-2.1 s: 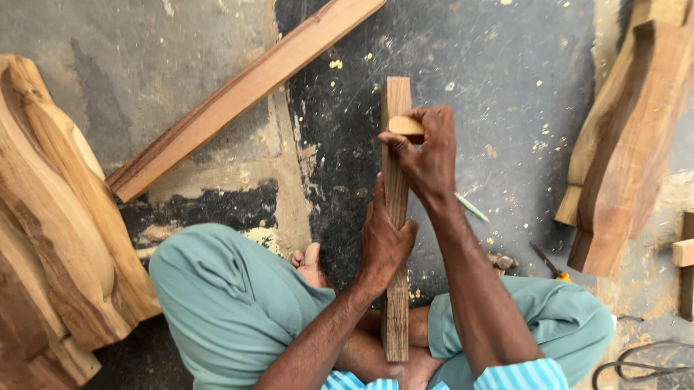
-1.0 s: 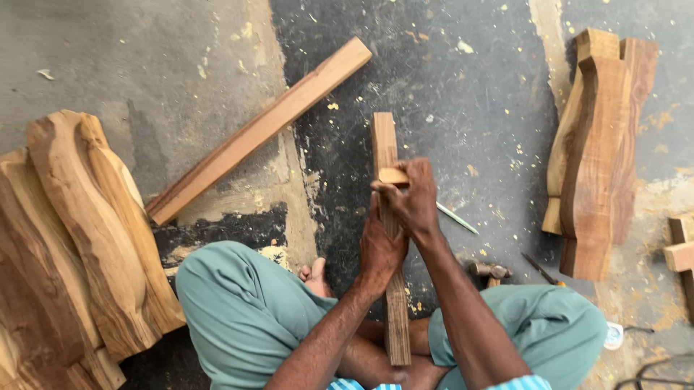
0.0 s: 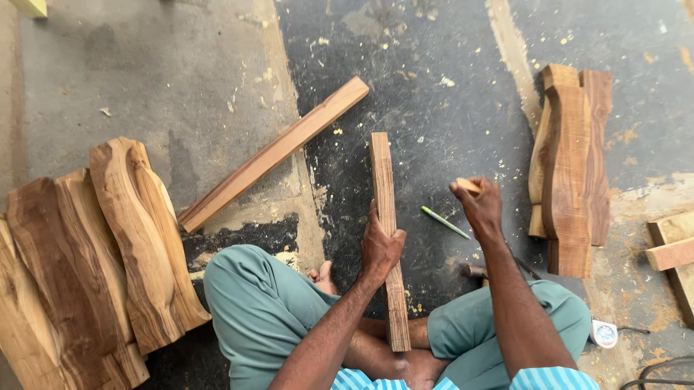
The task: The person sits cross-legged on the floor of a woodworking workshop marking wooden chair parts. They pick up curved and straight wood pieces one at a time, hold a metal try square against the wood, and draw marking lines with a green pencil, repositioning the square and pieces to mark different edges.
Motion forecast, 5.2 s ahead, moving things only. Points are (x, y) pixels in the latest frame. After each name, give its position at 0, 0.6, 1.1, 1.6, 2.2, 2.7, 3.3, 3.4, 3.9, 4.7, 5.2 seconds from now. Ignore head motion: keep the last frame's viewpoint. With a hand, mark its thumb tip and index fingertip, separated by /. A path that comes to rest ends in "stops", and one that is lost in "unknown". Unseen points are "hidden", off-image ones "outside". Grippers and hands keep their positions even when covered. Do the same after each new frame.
curved wooden chair piece with dark and pale grain: (389, 241) (449, 273) (421, 238) (392, 201) (393, 201) (354, 185) (316, 214) (312, 218) (329, 213) (146, 249) (143, 239)
small wooden marking gauge: (467, 186) (479, 200) (490, 213) stops
left hand: (398, 234)/(368, 200) (393, 303)/(418, 240) (368, 269)/(387, 236) (391, 259)/(390, 217) (373, 272)/(371, 218) (365, 199)/(333, 142) (237, 214)/(322, 150) (231, 219)/(318, 152) (265, 226)/(296, 175) (168, 245)/(99, 224) (161, 230)/(93, 217)
right hand: (449, 186)/(465, 186) (551, 251)/(547, 187) (423, 318)/(425, 300) (418, 316)/(439, 290) (417, 325)/(418, 287) (393, 296)/(409, 265) (384, 305)/(409, 282) (381, 305)/(422, 275) (380, 328)/(383, 276) (372, 302)/(364, 284) (405, 293)/(398, 282)

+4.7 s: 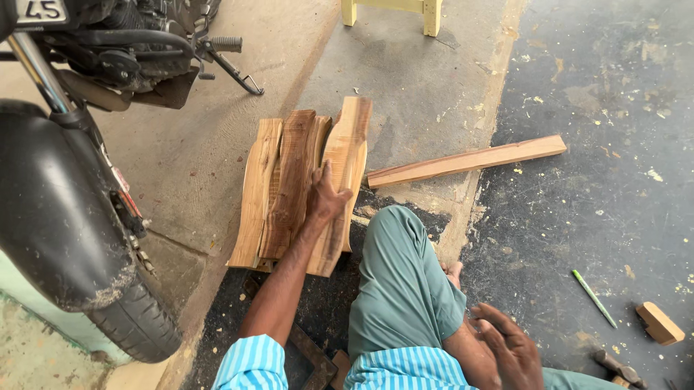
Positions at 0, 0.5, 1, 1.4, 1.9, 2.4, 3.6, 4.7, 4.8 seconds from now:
curved wooden chair piece with dark and pale grain: (343, 184) (338, 179) (335, 178) (335, 167) (338, 164) stops
curved reddish-brown wooden chair piece: hidden hidden hidden hidden hidden outside (506, 268) (497, 264) (500, 267)
left hand: (352, 190)/(323, 155) (347, 181)/(317, 151) (337, 235)/(305, 201) (343, 219)/(307, 188) (360, 205)/(328, 180) (451, 336)/(451, 333) (482, 225)/(477, 218) (406, 208)/(413, 181) (402, 221)/(413, 202)
right hand: (487, 325)/(482, 309) (511, 347)/(506, 336) (516, 344)/(512, 335) (515, 343)/(512, 336) (517, 340)/(514, 334) outside (547, 383)/(571, 332) (576, 338)/(593, 312) (579, 339)/(589, 315)

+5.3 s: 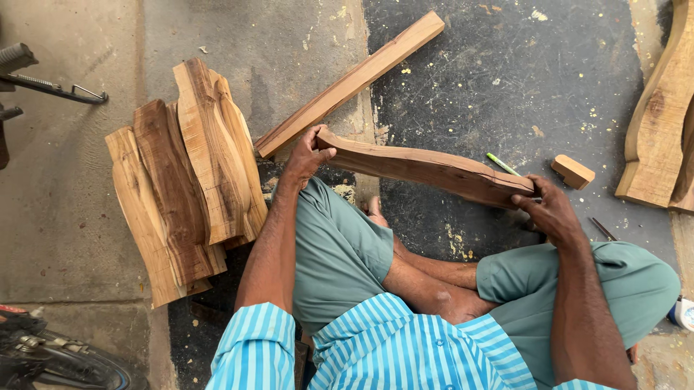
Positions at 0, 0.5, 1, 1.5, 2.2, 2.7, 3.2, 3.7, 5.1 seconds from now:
curved reddish-brown wooden chair piece: (423, 168) (394, 167) (414, 178) (520, 135) (412, 143) (414, 148) stops
green pencil: (507, 168) (507, 168) (507, 168) (507, 168) (507, 171) (571, 183) (573, 187) (440, 212) (475, 154)
metal try square: (217, 316) (217, 316) (217, 316) hidden hidden hidden (257, 332) (312, 200) (458, 96)
left hand: (343, 150)/(328, 123) (319, 110)/(310, 93) (361, 81)/(340, 69) (455, 194)/(452, 133) (389, 155)/(390, 129) (314, 173)/(307, 160) (308, 343)/(286, 357) (363, 276)/(336, 259) (424, 178)/(450, 140)
right hand: (512, 199)/(521, 181) (486, 209)/(479, 198) (449, 213)/(464, 165) (463, 143)/(482, 136) (510, 190)/(518, 186) (565, 179)/(562, 184) (571, 180)/(560, 182) (446, 219)/(429, 215) (457, 159)/(451, 152)

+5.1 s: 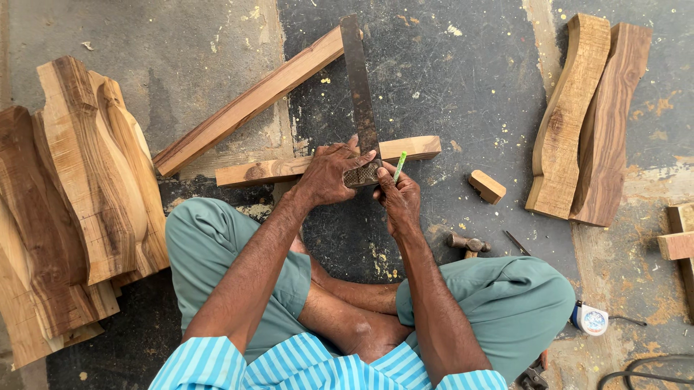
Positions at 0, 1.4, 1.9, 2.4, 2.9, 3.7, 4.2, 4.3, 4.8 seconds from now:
green pencil: (399, 168) (409, 161) (424, 166) (420, 161) (418, 163) (432, 151) (406, 184) (371, 193) (366, 157)
metal try square: (362, 114) (365, 112) (364, 111) (379, 110) (379, 109) (381, 106) (320, 80) (220, 83) (38, 247)
left hand: (351, 191)/(375, 153) (356, 191)/(379, 154) (354, 192)/(377, 153) (368, 188)/(394, 147) (367, 189)/(394, 148) (369, 189)/(393, 150) (320, 154)/(299, 94) (239, 159)/(196, 102) (87, 312)/(96, 299)
right hand: (381, 173)/(377, 165) (396, 163)/(395, 153) (414, 176)/(414, 178) (393, 168)/(394, 160) (395, 169)/(393, 161) (420, 153)/(419, 146) (395, 180)/(390, 190) (364, 171)/(361, 189) (345, 139)/(346, 156)

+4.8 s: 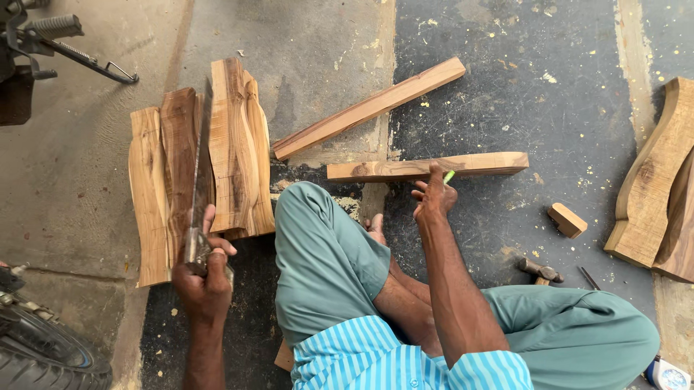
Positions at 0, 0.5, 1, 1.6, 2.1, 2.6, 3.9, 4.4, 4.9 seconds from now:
curved reddish-brown wooden chair piece: (428, 168) (444, 195) (478, 199) (487, 207) (494, 210) (499, 211) (502, 215) (492, 197) (485, 198)
green pencil: (446, 179) (473, 190) (480, 212) (488, 239) (503, 253) (513, 254) (511, 248) (478, 220) (484, 257)
metal try square: (201, 190) (235, 217) (434, 233) (450, 236) (464, 253) (472, 254) (472, 248) (168, 284) (251, 317)
left hand: (218, 250)/(226, 241) (228, 270)/(236, 253) (390, 252)/(396, 257) (411, 254)/(410, 253) (419, 266)/(413, 262) (428, 270)/(423, 266) (433, 267)/(408, 254) (176, 307)/(170, 316) unknown
right hand: (431, 159)/(426, 175) (452, 189)/(440, 182) (483, 207)/(476, 199) (504, 213)/(478, 214) (481, 235)/(478, 238) (490, 234)/(485, 239) (491, 232)/(485, 240) (463, 216)/(464, 235) (499, 251)/(491, 238)

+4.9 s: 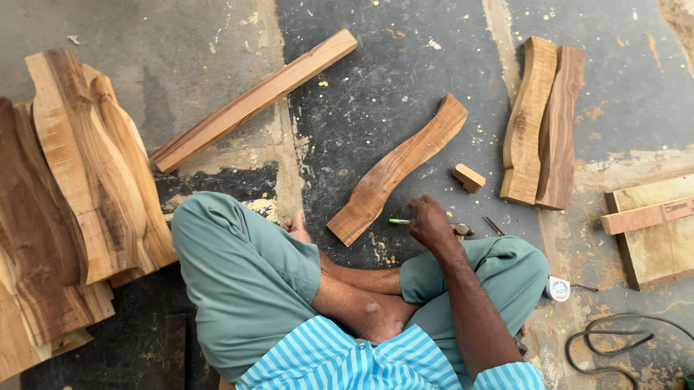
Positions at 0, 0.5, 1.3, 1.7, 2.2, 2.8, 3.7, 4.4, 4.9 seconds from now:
curved reddish-brown wooden chair piece: (397, 168) (402, 162) (369, 224) (369, 232) (374, 230) (373, 229) (370, 230) (372, 214) (426, 146)
small wooden marking gauge: (468, 178) (469, 172) (470, 162) (378, 133) (377, 114) (379, 133) (379, 135) (451, 122) (422, 181)
green pencil: (406, 222) (426, 159) stops
right hand: (417, 216)/(408, 205) (407, 180)/(411, 144) (468, 173)/(473, 166) (367, 149)/(377, 137) (371, 138)/(379, 129) (369, 148)/(382, 135) (367, 152)/(375, 142) (446, 91)/(433, 110) (477, 199)/(486, 200)

